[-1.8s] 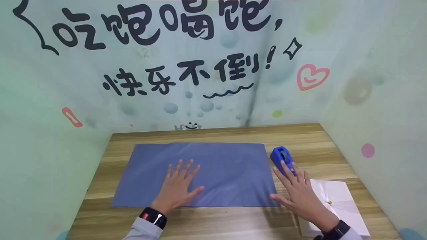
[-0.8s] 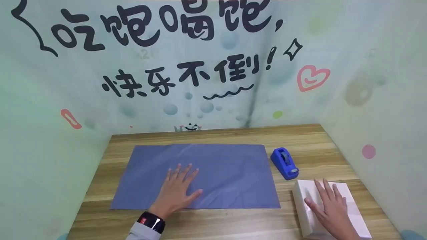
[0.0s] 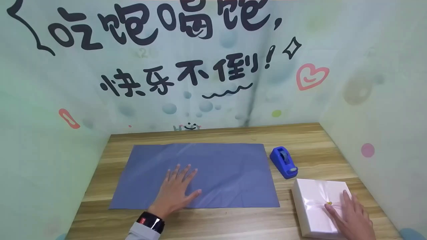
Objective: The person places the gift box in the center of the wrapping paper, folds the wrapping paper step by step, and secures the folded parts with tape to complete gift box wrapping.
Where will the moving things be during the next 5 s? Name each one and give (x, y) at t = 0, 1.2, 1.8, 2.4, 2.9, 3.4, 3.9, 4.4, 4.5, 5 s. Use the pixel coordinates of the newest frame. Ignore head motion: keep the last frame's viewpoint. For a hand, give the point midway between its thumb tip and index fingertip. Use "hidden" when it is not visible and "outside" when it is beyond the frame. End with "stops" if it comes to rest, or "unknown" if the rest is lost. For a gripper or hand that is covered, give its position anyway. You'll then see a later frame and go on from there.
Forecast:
pale pink gift box with ribbon: (329, 207) (329, 206) (328, 205) (323, 203) (307, 199) (276, 199) (261, 202) (253, 198) (249, 196) (221, 179)
left hand: (197, 174) (195, 175) (194, 174) (195, 174) (205, 179) (229, 193) (233, 195) (226, 190) (223, 188) (195, 176)
right hand: (335, 194) (344, 202) (345, 202) (341, 200) (324, 193) (294, 192) (278, 193) (274, 192) (274, 193) (282, 198)

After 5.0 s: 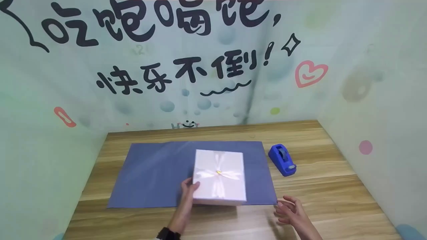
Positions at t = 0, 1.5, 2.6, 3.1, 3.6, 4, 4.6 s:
pale pink gift box with ribbon: (220, 177) (197, 161) (197, 161) (197, 162) (196, 162) (197, 162) (202, 165)
left hand: (194, 174) (174, 160) (175, 160) (176, 160) (175, 160) (176, 160) (181, 165)
right hand: (281, 195) (285, 192) (279, 185) (270, 183) (269, 181) (265, 186) (274, 189)

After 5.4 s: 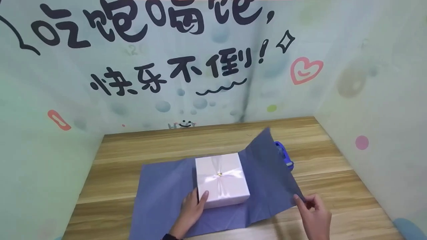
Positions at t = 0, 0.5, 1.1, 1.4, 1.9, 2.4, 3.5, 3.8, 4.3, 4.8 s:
blue wrapping paper: (218, 192) (208, 193) (204, 193) stops
left hand: (202, 184) (202, 182) (213, 181) (212, 172) (214, 173) (214, 172) (212, 173) (212, 174) (211, 175) (208, 173)
right hand: (296, 193) (256, 197) (225, 207) (221, 215) (250, 202) (260, 218) (258, 204) (254, 206) (228, 187) (218, 186)

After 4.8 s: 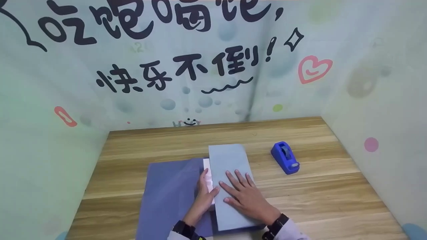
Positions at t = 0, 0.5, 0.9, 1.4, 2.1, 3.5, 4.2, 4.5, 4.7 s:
blue wrapping paper: (208, 193) (208, 192) (208, 192) (208, 193) (218, 187) (231, 185) stops
left hand: (212, 173) (178, 185) (155, 200) (144, 197) (183, 180) (226, 182) (234, 187) (225, 184) (224, 179)
right hand: (222, 186) (220, 188) (220, 189) (220, 188) (221, 189) (240, 179) (252, 189) stops

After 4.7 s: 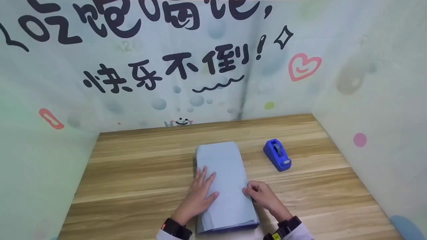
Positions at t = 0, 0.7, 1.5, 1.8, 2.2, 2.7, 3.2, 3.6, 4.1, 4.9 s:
strip of clear tape: hidden hidden hidden hidden hidden (282, 153) (285, 160) (289, 163) stops
left hand: (216, 178) (228, 184) (234, 182) stops
right hand: (246, 188) (244, 177) (250, 175) (282, 158) (284, 156) (284, 151) (288, 154) (290, 157) stops

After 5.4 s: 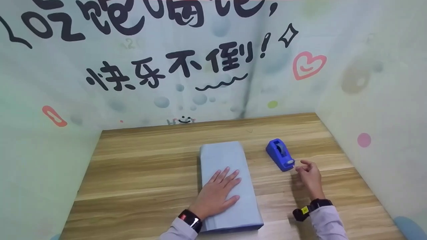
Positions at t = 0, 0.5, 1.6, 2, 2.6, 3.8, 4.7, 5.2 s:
blue wrapping paper: hidden hidden (227, 184) (228, 184) (227, 184) (227, 184) (226, 176) (225, 174)
strip of clear tape: (297, 166) (254, 169) (246, 166) (246, 166) (246, 169) hidden hidden hidden
right hand: (297, 159) (254, 158) (244, 159) (244, 161) (245, 163) unknown

